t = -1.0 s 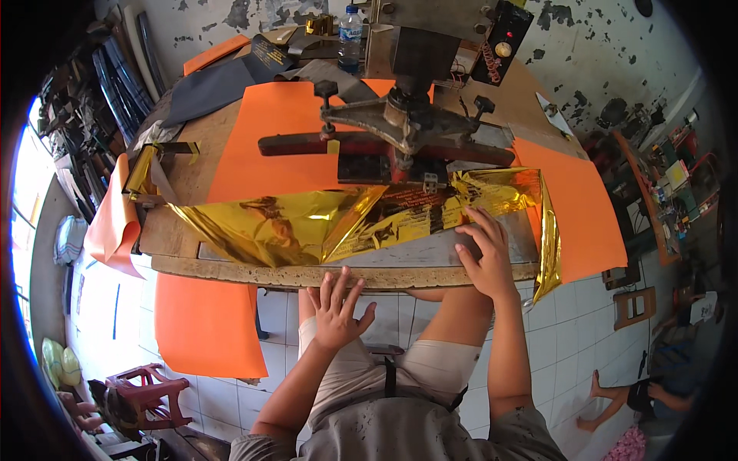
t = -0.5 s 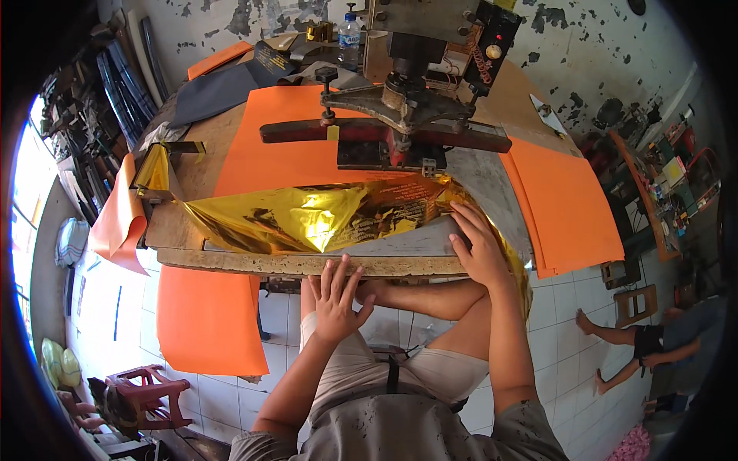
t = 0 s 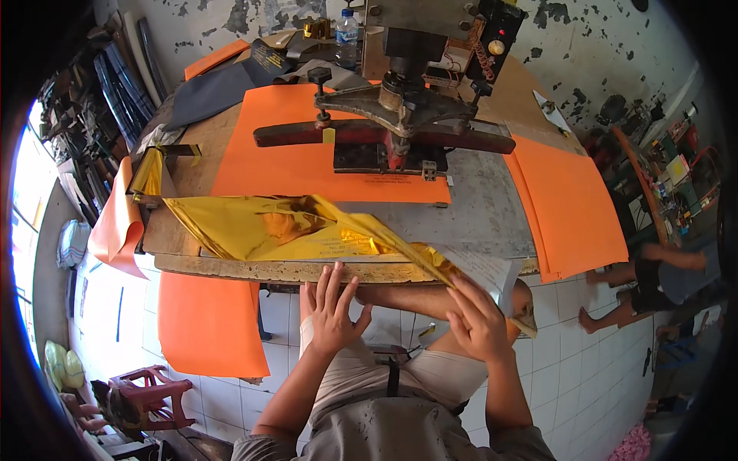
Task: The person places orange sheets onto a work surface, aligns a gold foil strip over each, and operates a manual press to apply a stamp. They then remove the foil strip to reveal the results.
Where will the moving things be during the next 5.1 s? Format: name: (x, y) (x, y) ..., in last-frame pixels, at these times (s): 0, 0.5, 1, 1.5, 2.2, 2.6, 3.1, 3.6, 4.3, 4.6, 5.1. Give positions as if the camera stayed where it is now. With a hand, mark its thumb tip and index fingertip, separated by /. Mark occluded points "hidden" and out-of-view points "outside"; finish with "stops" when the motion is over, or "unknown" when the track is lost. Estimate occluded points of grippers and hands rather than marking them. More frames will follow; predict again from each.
gold foil strip: (340, 233) (347, 256) (353, 264) (335, 288) (337, 300) (334, 301) (373, 279) (378, 260) (368, 223) stops
left hand: (366, 305)/(355, 276) (369, 312)/(351, 279) (372, 311)/(353, 284) (351, 314)/(325, 280) (352, 320)/(330, 286) (353, 323)/(328, 287) (390, 268)/(375, 217) (376, 239)/(363, 237) (318, 211)/(299, 212) stops
right hand: (451, 312)/(454, 288) (435, 351)/(433, 333) (413, 381)/(409, 366) (451, 313)/(465, 290) (455, 326)/(469, 316) (455, 338)/(459, 328) (536, 315)/(543, 316) (560, 289)/(568, 286) (484, 172)/(494, 174) (481, 170)/(488, 167) (482, 172)/(484, 168)

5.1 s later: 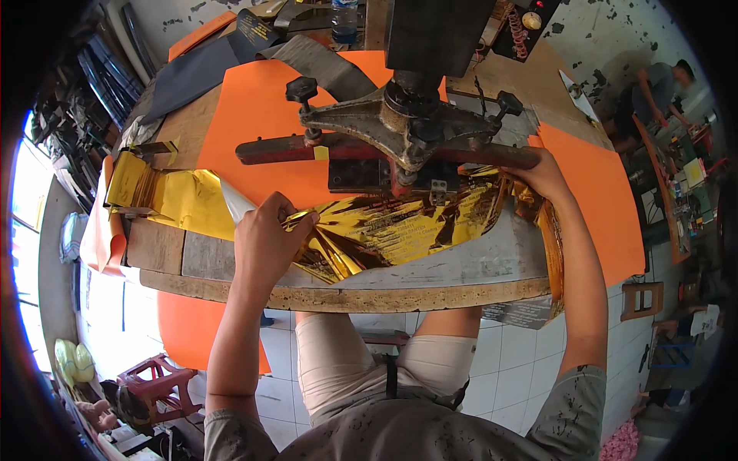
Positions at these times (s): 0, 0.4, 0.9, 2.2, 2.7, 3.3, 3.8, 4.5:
gold foil strip: (369, 233) (366, 232) (368, 233) (375, 233) (319, 365) (297, 392) (305, 371) (307, 362)
left hand: (311, 219)/(286, 216) (311, 217)/(286, 218) (308, 219)/(282, 216) (309, 238)/(294, 228) (266, 355)/(247, 346) (225, 363)/(215, 364) (234, 342)/(226, 342) (215, 303)/(214, 299)
right hand: (504, 168)/(506, 162) (504, 171)/(509, 161) (503, 170)/(510, 163) (538, 239)/(550, 239) (516, 381)/(530, 370) (425, 376)/(427, 365) (448, 347)/(453, 333) (499, 291)/(502, 286)

